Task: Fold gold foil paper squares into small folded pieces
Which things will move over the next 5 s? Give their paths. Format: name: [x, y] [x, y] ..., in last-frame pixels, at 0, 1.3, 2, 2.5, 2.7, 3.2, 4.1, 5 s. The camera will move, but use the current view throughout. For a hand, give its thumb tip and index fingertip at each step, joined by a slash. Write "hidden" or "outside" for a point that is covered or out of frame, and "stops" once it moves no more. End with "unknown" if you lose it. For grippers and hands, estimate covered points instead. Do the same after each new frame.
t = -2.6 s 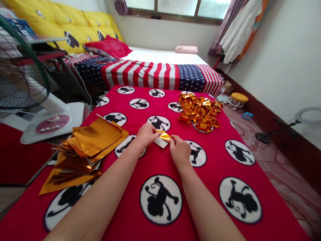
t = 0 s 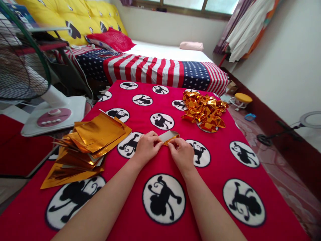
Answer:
left hand: [162, 142]/[163, 144] [162, 142]/[161, 145] [165, 142]/[167, 141] [160, 142]/[167, 141] [159, 143]/[167, 142] [152, 139]/[163, 135] [156, 145]/[169, 146] [155, 144]/[165, 144]

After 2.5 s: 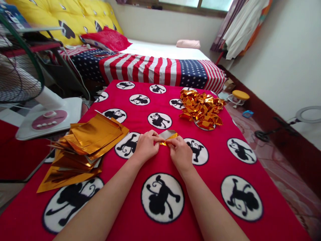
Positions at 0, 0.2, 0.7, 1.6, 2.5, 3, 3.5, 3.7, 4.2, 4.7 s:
left hand: [158, 142]/[165, 141] [157, 143]/[165, 141] [150, 139]/[161, 135] [154, 144]/[167, 145] [153, 143]/[163, 143] [161, 144]/[164, 144] [162, 148]/[164, 149] [162, 147]/[164, 149] [162, 144]/[162, 145] [161, 143]/[162, 144]
right hand: [171, 144]/[166, 143] [168, 145]/[166, 143] [174, 142]/[165, 142] [167, 144]/[165, 142] [165, 143]/[164, 142] [167, 142]/[163, 141] [167, 145]/[163, 142] stops

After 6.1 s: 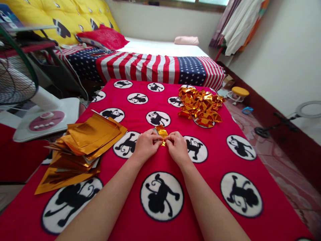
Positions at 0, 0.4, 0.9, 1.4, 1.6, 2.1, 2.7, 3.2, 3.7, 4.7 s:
left hand: [161, 141]/[164, 140] [161, 141]/[164, 140] [158, 140]/[164, 140] [144, 136]/[149, 135] [152, 141]/[154, 140] [155, 140]/[157, 130] [155, 142]/[161, 143] [155, 143]/[161, 141] [157, 143]/[157, 143] [157, 138]/[157, 139]
right hand: [167, 141]/[164, 141] [165, 141]/[164, 140] [165, 142]/[164, 141] [171, 141]/[167, 141] [171, 141]/[167, 141] [172, 141]/[166, 141] [168, 146]/[164, 143] [169, 143]/[165, 142] [169, 144]/[167, 146] [170, 141]/[170, 145]

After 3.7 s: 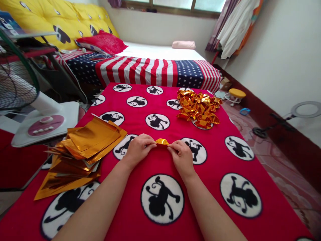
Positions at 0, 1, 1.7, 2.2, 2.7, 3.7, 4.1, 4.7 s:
left hand: [156, 145]/[157, 146] [157, 140]/[156, 142] [158, 138]/[157, 139] [158, 138]/[158, 139] [158, 139]/[157, 140] [158, 139]/[157, 140] [160, 140]/[161, 140] [162, 141]/[162, 142]
right hand: [169, 147]/[166, 148] [169, 143]/[169, 147] [170, 143]/[169, 146] [170, 143]/[169, 144] [169, 142]/[170, 144] [170, 141]/[170, 142] [168, 141]/[166, 142] [166, 142]/[165, 144]

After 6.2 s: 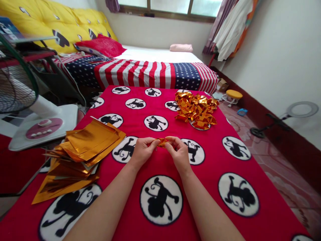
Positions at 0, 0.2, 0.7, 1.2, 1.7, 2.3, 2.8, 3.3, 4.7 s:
folded gold foil paper: [162, 142] [161, 141] [161, 142] [162, 143] [163, 144] [163, 142] [168, 139] [166, 141] [162, 145]
left hand: [160, 140]/[157, 150] [158, 139]/[156, 148] [160, 139]/[157, 148] [161, 140]/[158, 150] [161, 141]/[158, 152] [158, 139]/[156, 147] [151, 134]/[154, 134] [158, 140]/[160, 140] [159, 142]/[161, 143]
right hand: [165, 143]/[165, 139] [166, 143]/[165, 143] [167, 142]/[167, 148] [167, 142]/[164, 145] [168, 142]/[165, 145] [170, 140]/[167, 142] [176, 138]/[173, 141] [175, 137]/[171, 139] [166, 144]/[166, 145]

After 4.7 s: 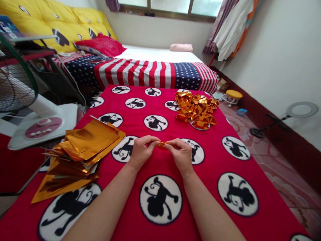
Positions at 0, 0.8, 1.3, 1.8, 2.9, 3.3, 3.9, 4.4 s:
left hand: [159, 141]/[160, 142] [161, 143]/[163, 144] [161, 144]/[162, 145] [160, 143]/[160, 143] [157, 144]/[162, 140] [157, 144]/[164, 142] [157, 143]/[165, 139] [152, 142]/[151, 145]
right hand: [165, 144]/[165, 145] [164, 147]/[163, 143] [165, 146]/[162, 145] [168, 144]/[166, 144] [170, 143]/[166, 138] [169, 145]/[165, 143] [171, 144]/[168, 140] [169, 144]/[164, 144]

